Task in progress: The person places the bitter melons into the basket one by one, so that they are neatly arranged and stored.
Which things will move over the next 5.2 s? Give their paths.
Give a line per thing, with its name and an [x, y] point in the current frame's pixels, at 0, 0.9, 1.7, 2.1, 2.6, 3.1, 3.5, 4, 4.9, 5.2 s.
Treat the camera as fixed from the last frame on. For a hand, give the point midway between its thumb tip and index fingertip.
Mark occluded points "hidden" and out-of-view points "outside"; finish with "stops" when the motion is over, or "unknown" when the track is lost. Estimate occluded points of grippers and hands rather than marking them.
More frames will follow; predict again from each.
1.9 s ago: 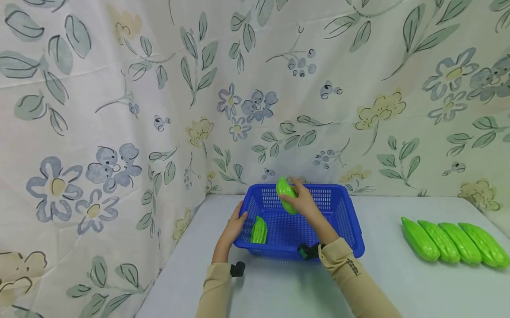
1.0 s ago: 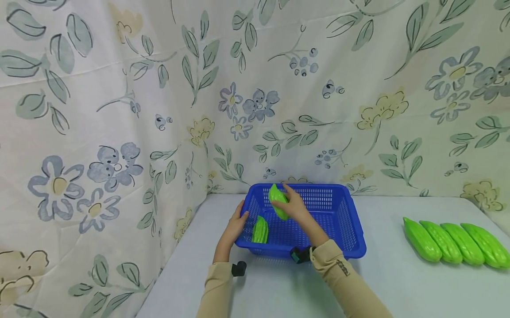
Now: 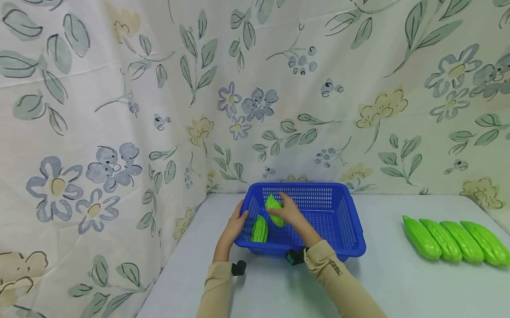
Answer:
green bitter melon: [275, 211] [275, 220] [275, 225] [276, 225] [273, 230] stops
right hand: [274, 202] [273, 211] [274, 217] [274, 218] [273, 218] [274, 218] [274, 219] [278, 219] [286, 211] [290, 208]

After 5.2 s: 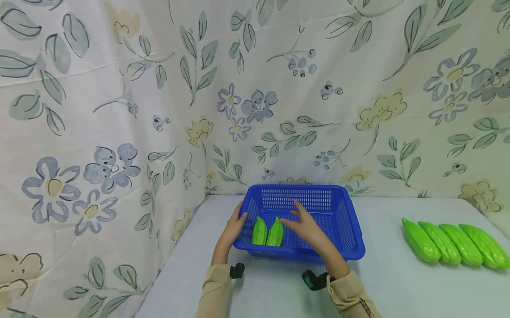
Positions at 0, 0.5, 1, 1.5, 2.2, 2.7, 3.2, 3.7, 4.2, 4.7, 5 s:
right hand: [289, 210] [296, 209] [310, 204] [321, 199] [342, 197] [357, 197] [381, 199] [396, 207] [412, 214] [421, 219] [421, 220]

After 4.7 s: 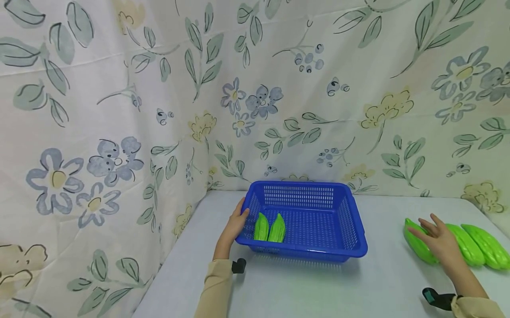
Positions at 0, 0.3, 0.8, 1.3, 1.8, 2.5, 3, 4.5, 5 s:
green bitter melon: [421, 242] [421, 242] [420, 241] [416, 239] [413, 239] [408, 229] [400, 219] [373, 201] [359, 197]
right hand: [425, 219] [425, 219] [424, 220] [420, 222] [417, 224] [413, 215] [404, 206] [375, 190] [361, 185]

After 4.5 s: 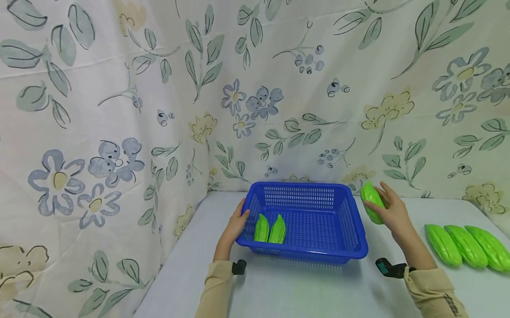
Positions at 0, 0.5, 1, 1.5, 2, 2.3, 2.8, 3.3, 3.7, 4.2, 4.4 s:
green bitter melon: [373, 202] [359, 198] [347, 196] [333, 193] [317, 192] [308, 193] [302, 195] [296, 196] [295, 200] [294, 207] [294, 209]
right hand: [376, 191] [362, 186] [348, 184] [334, 181] [318, 180] [309, 181] unknown

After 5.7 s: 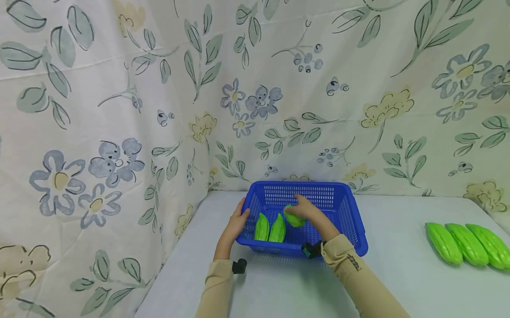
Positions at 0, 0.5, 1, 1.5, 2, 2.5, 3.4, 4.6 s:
green bitter melon: [294, 216] [293, 219] [294, 228] stops
right hand: [291, 204] [289, 206] [289, 208] [289, 209] [292, 210] [296, 207] [314, 201] [360, 202]

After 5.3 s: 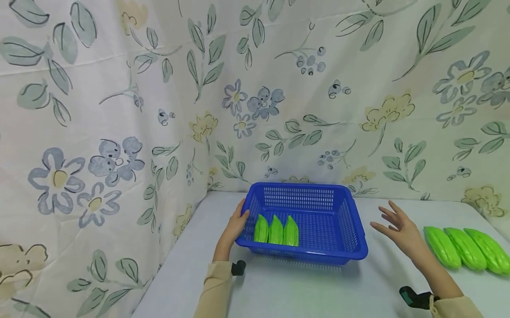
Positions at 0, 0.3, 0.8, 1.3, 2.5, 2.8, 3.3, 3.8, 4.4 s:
green bitter melon: [443, 247] [443, 247] [443, 247] [443, 247] [439, 244] [439, 242] [434, 239] [429, 234] [426, 222]
right hand: [384, 212] [391, 214] [409, 216] [420, 220] [445, 230] [446, 229] [446, 229] [438, 227] [436, 217]

